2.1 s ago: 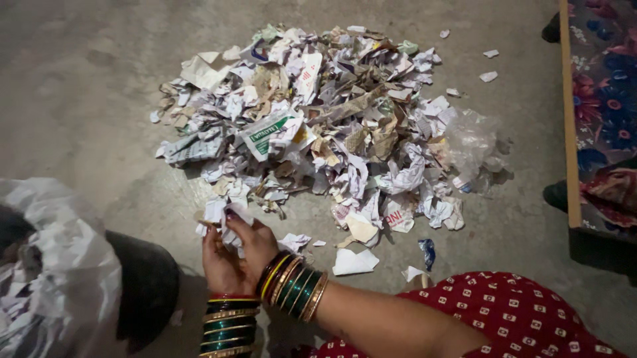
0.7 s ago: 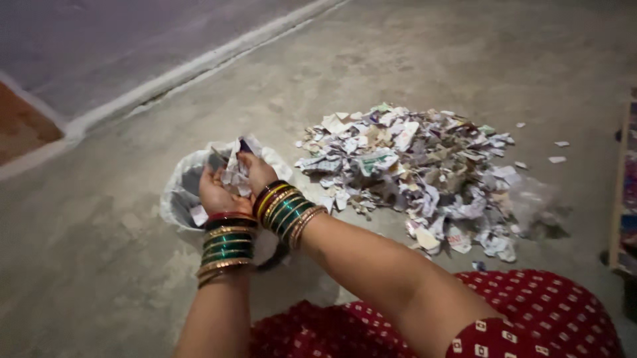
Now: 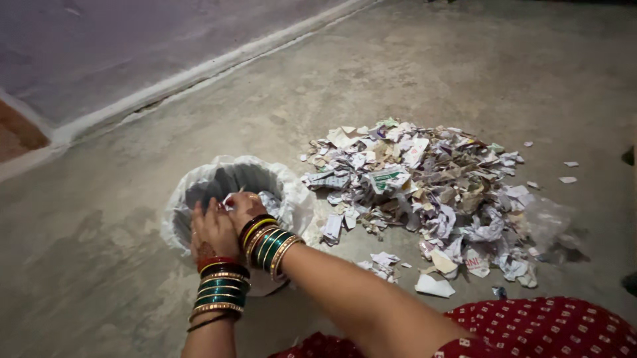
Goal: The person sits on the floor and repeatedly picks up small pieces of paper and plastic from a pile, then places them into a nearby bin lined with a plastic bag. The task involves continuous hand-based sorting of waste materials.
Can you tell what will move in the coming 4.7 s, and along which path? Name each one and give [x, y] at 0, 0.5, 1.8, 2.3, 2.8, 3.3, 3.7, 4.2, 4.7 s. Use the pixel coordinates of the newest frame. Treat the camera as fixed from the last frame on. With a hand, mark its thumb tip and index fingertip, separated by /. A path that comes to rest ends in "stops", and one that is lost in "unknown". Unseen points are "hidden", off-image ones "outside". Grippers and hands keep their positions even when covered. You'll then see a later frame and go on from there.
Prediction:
white paper piece: [332, 228] [332, 228] [340, 205] [345, 205] [351, 204] [358, 219] [357, 213] [291, 185] [246, 192]
left hand: [224, 215]/[214, 203] [267, 190]/[253, 172] [335, 231]/[320, 223] [338, 233]/[330, 224] [335, 208]/[345, 206] [330, 209]/[346, 201] [326, 202]/[345, 192] [253, 182]/[263, 170] [206, 198]/[219, 194]
right hand: [226, 208]/[229, 203] [266, 193]/[264, 188] [332, 216]/[337, 197] [343, 226]/[341, 218] [347, 205]/[351, 191] [359, 207]/[367, 196] [392, 182]/[363, 189] [311, 141]/[290, 154] [242, 175]/[237, 167]

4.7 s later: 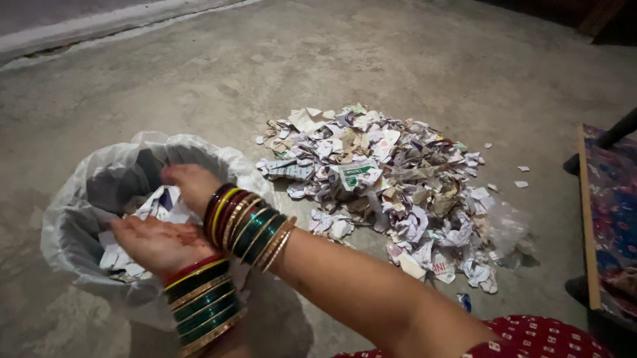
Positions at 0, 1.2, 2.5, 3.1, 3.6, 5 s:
bunch of crumpled paper scraps: hidden hidden [331, 238] [312, 252] [332, 230] [331, 202]
left hand: [112, 222]/[136, 207] [220, 184]/[233, 154] [297, 246]/[303, 249] [294, 242]/[311, 243] [298, 236]/[301, 240] [280, 198]/[303, 187]
right hand: [174, 176]/[167, 165] [256, 180]/[230, 156] [326, 251]/[334, 223] [310, 254]/[308, 246] [330, 235]/[333, 226] [365, 173]/[331, 177]

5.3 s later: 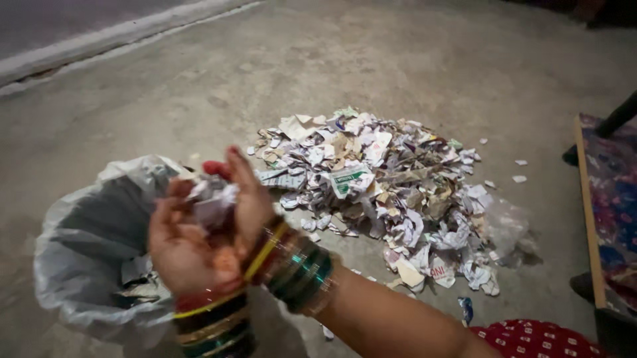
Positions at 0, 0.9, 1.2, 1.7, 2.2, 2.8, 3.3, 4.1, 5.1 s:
bunch of small white paper scraps: hidden [314, 312] [317, 293] [321, 273] [323, 260] [314, 265] [315, 271] [313, 268] [314, 242]
left hand: [160, 206]/[178, 185] [181, 210]/[189, 179] [283, 237]/[299, 234] [299, 268]/[270, 281] [307, 263]/[315, 267] [295, 262]/[309, 254] [294, 253]/[306, 258] [306, 252]/[304, 244] [272, 237]/[307, 222]
right hand: [237, 153]/[208, 171] [221, 219]/[230, 170] [319, 220]/[305, 228] [314, 273]/[319, 249] [316, 275]/[311, 253] [311, 268]/[304, 250] [322, 244]/[307, 250] [336, 233]/[308, 241] [356, 214]/[324, 217]

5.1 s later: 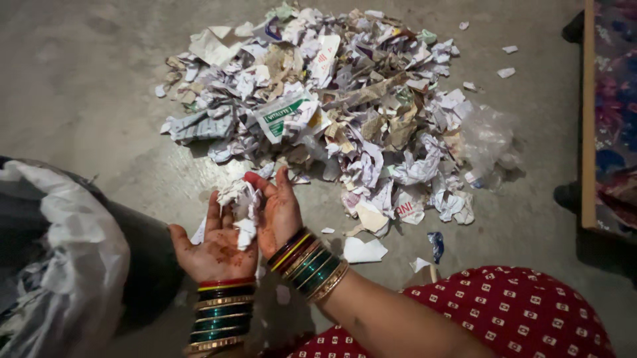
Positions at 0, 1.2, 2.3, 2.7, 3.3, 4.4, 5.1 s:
bunch of small white paper scraps: [242, 209] outside [22, 282] [22, 282] hidden hidden hidden
white paper scrap with dark lines: hidden hidden hidden hidden hidden [219, 185] outside
green and white sachet: [285, 116] [285, 116] [285, 116] [285, 116] [281, 126] [281, 152] [281, 152]
left hand: [167, 225]/[221, 190] outside outside [178, 204]/[216, 176] [187, 203]/[221, 189] [162, 186]/[202, 163] outside
right hand: [286, 169]/[245, 177] outside [136, 143]/[83, 169] [249, 166]/[242, 171] [254, 179]/[261, 137] [253, 164]/[247, 158] outside

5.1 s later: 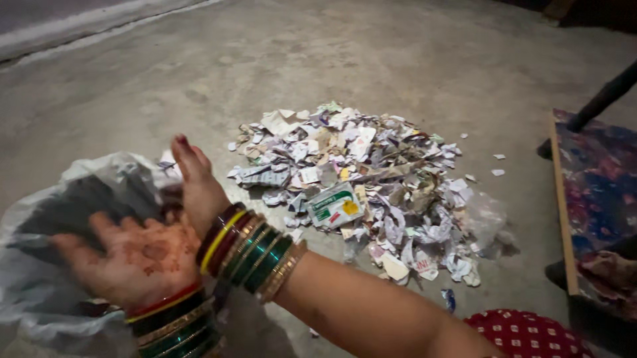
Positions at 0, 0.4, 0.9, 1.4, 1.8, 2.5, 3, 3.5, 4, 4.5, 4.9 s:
green and white sachet: [334, 206] [334, 206] [334, 206] [334, 206] [334, 207] [291, 220] [293, 217] [290, 182] [147, 185] [115, 284] [115, 284]
left hand: [59, 241]/[99, 216] [66, 254]/[85, 209] [235, 218]/[238, 197] [268, 233]/[288, 227] [259, 240]/[281, 238] [265, 234]/[269, 229] [283, 239]/[282, 222] [275, 209]/[277, 190] [138, 230]/[136, 208] [120, 217]/[138, 184] [276, 217]/[285, 204]
right hand: [183, 137]/[171, 149] [191, 150]/[169, 153] [307, 190]/[278, 189] [305, 225]/[303, 220] [326, 219]/[327, 213] [293, 230]/[315, 210] [324, 216]/[312, 206] [339, 185]/[326, 161] [151, 223]/[152, 172] [197, 180]/[172, 160] [317, 209]/[302, 200]

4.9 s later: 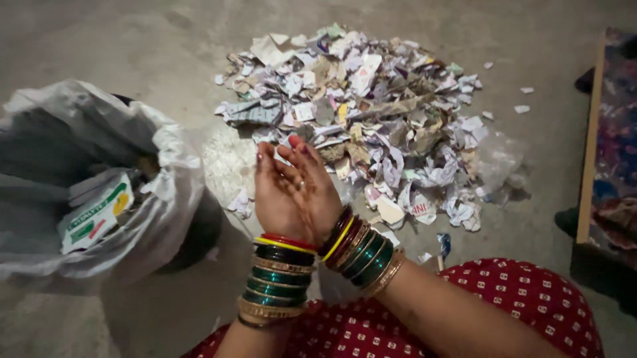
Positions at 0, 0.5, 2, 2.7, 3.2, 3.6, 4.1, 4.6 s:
clear plastic wrapper with scraps: hidden hidden [317, 189] [291, 201] [300, 181] [290, 169] [290, 139] [153, 89]
left hand: [259, 157]/[271, 143] [283, 185]/[304, 178] [264, 214]/[253, 206] [279, 202]/[278, 192] [287, 191]/[294, 181] [278, 182]/[288, 171] [275, 158]/[291, 143] [149, 122]/[156, 88]
right hand: [302, 149]/[290, 138] [314, 163]/[321, 155] [294, 218]/[291, 216] [294, 205]/[296, 181] [317, 172]/[309, 168] [323, 159]/[301, 155] [328, 135]/[303, 132] [220, 76]/[171, 72]

